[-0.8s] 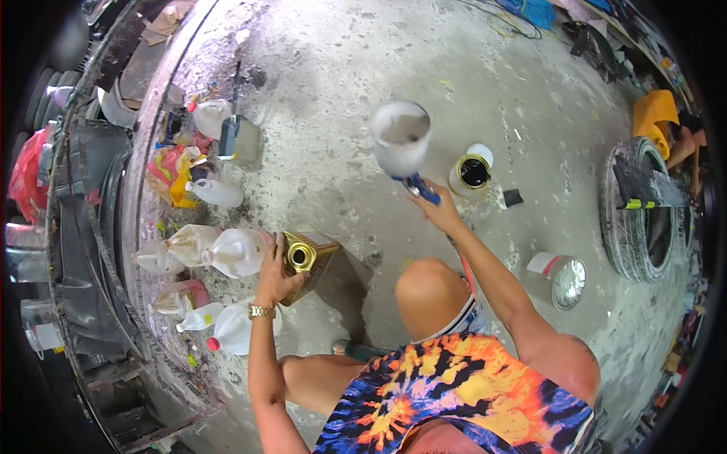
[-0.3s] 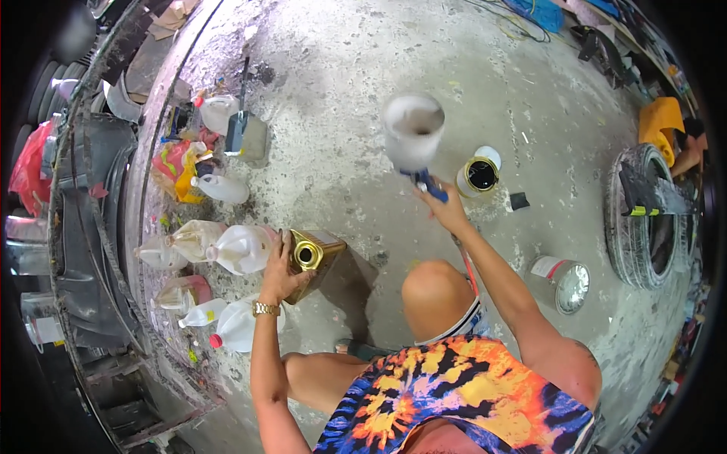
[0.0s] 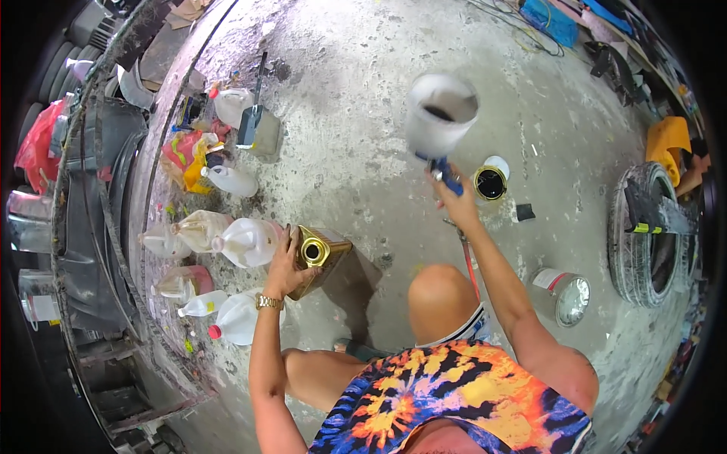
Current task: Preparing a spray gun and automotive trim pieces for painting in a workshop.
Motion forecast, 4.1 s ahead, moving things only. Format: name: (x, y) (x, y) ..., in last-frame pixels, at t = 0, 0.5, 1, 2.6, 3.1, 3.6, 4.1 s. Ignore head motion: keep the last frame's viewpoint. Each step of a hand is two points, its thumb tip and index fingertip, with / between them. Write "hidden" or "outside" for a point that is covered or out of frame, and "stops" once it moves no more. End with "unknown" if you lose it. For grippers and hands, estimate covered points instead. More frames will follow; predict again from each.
blue spray gun with white paint cup: (438, 138) (460, 121) (435, 143) (440, 144) (448, 147) (453, 144) (465, 139)
right hand: (429, 182)/(434, 167) (436, 159)/(447, 154) (435, 173)/(448, 168) (429, 179)/(440, 165) (428, 180)/(436, 167) (431, 175)/(440, 169) (440, 170)/(451, 158)

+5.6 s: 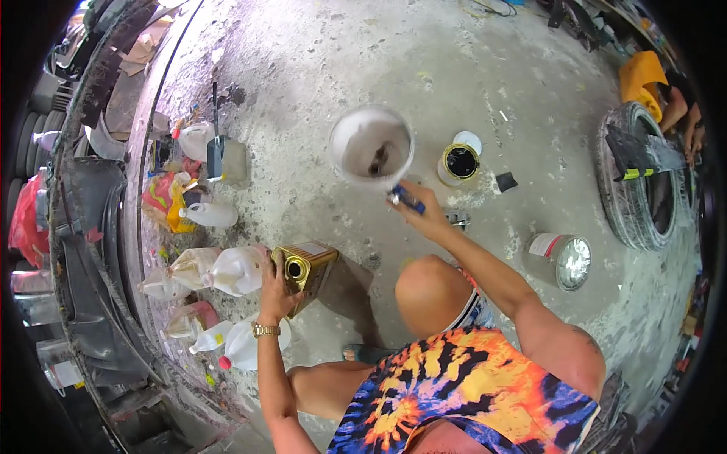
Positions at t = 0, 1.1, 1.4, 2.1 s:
blue spray gun with white paint cup: (379, 162) (418, 90) (421, 89) (415, 90)
left hand: (303, 295)/(279, 250) (308, 291)/(282, 247) (308, 291)/(282, 246) (314, 284)/(296, 252)
right hand: (398, 206)/(395, 181) (398, 136)/(406, 128) (400, 136)/(406, 130) (395, 139)/(401, 135)

